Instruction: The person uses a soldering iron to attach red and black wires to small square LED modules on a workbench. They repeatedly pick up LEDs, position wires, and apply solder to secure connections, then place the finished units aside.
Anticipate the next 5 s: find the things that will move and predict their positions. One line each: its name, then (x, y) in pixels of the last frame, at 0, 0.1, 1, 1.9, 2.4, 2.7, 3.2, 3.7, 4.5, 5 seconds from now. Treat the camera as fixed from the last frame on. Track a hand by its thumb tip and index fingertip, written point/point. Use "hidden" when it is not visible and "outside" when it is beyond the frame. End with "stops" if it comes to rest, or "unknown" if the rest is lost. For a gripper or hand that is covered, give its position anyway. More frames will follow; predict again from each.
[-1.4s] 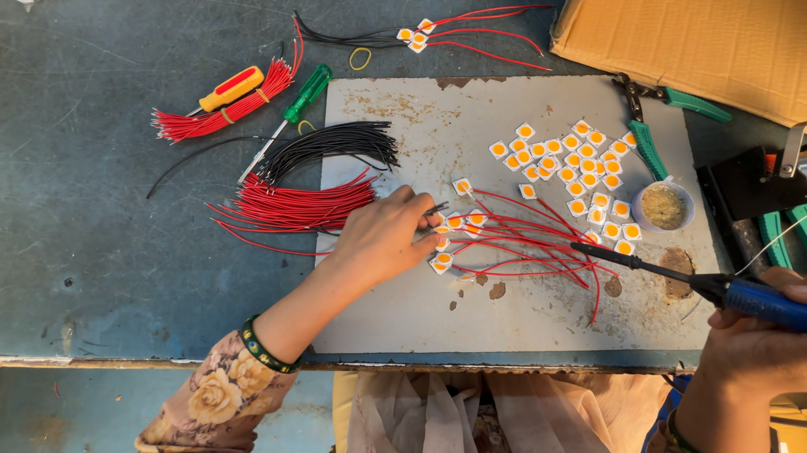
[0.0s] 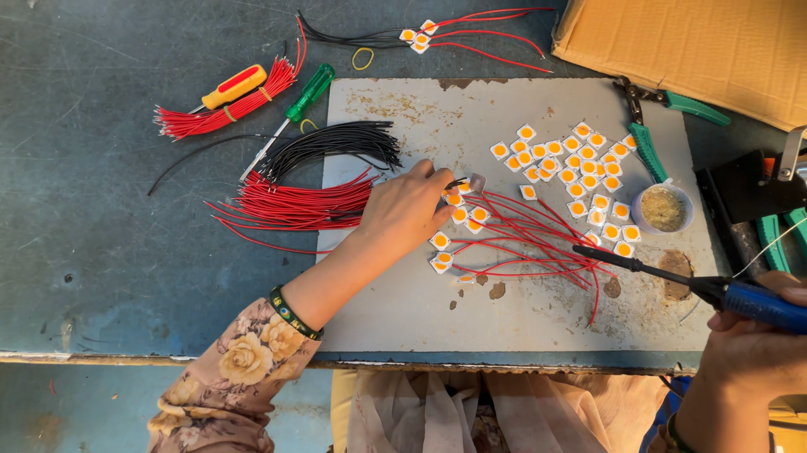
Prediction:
small bunch of black wires: (449, 186) (452, 184) (453, 209) (466, 200) (470, 202) (469, 199) (475, 196) (477, 201) (487, 166) (460, 178)
left hand: (452, 209)/(449, 188) (451, 208)/(448, 182) (456, 224)/(453, 204) (459, 208)/(463, 201) (477, 234)/(464, 207) (465, 213)/(473, 195) (479, 213)/(470, 195) (471, 228)/(469, 204) (475, 182)/(485, 166) (464, 197)/(454, 180)
right hand: outside/(764, 299) outside/(768, 300) outside/(757, 300) outside/(771, 305) outside/(770, 312) outside/(769, 302) outside/(764, 313) outside/(770, 313) outside/(779, 303) outside/(782, 307)

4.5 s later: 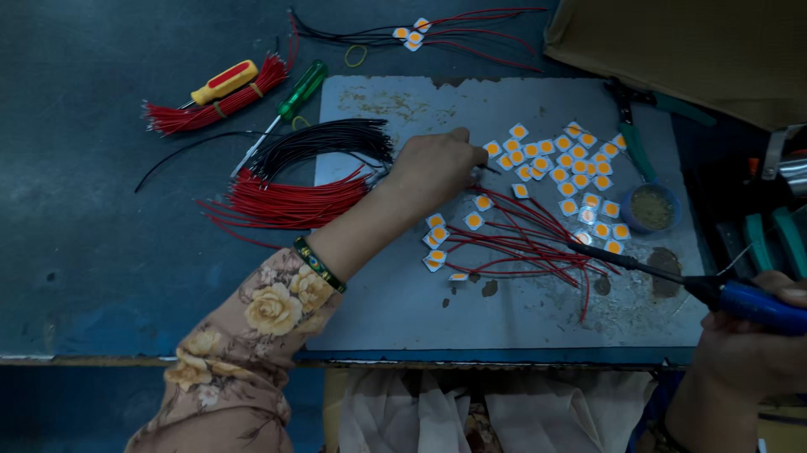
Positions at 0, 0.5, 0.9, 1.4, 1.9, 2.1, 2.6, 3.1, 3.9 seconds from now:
blue-handled soldering iron: (707, 289) (705, 289) (711, 293) (705, 294) (711, 298) (721, 304) (720, 299) (712, 292) (720, 294)
small bunch of black wires: (479, 165) (453, 177) (459, 176) (437, 171) (483, 169) (514, 170) (473, 144) (434, 171) (462, 177)
square LED module with red wire: (469, 178) (465, 179) (485, 178) stops
left hand: (467, 180)/(478, 164) (456, 195)/(447, 178) (458, 196)/(449, 181) (437, 193)/(425, 180) (479, 187)/(477, 175) (519, 194)/(501, 178) (482, 165)/(467, 155) (437, 194)/(428, 179) (457, 199)/(457, 186)
right hand: outside/(763, 299) outside/(765, 303) outside/(768, 306) outside/(763, 312) outside/(767, 329) outside/(789, 329) outside/(774, 322) outside/(759, 315) outside/(752, 330)

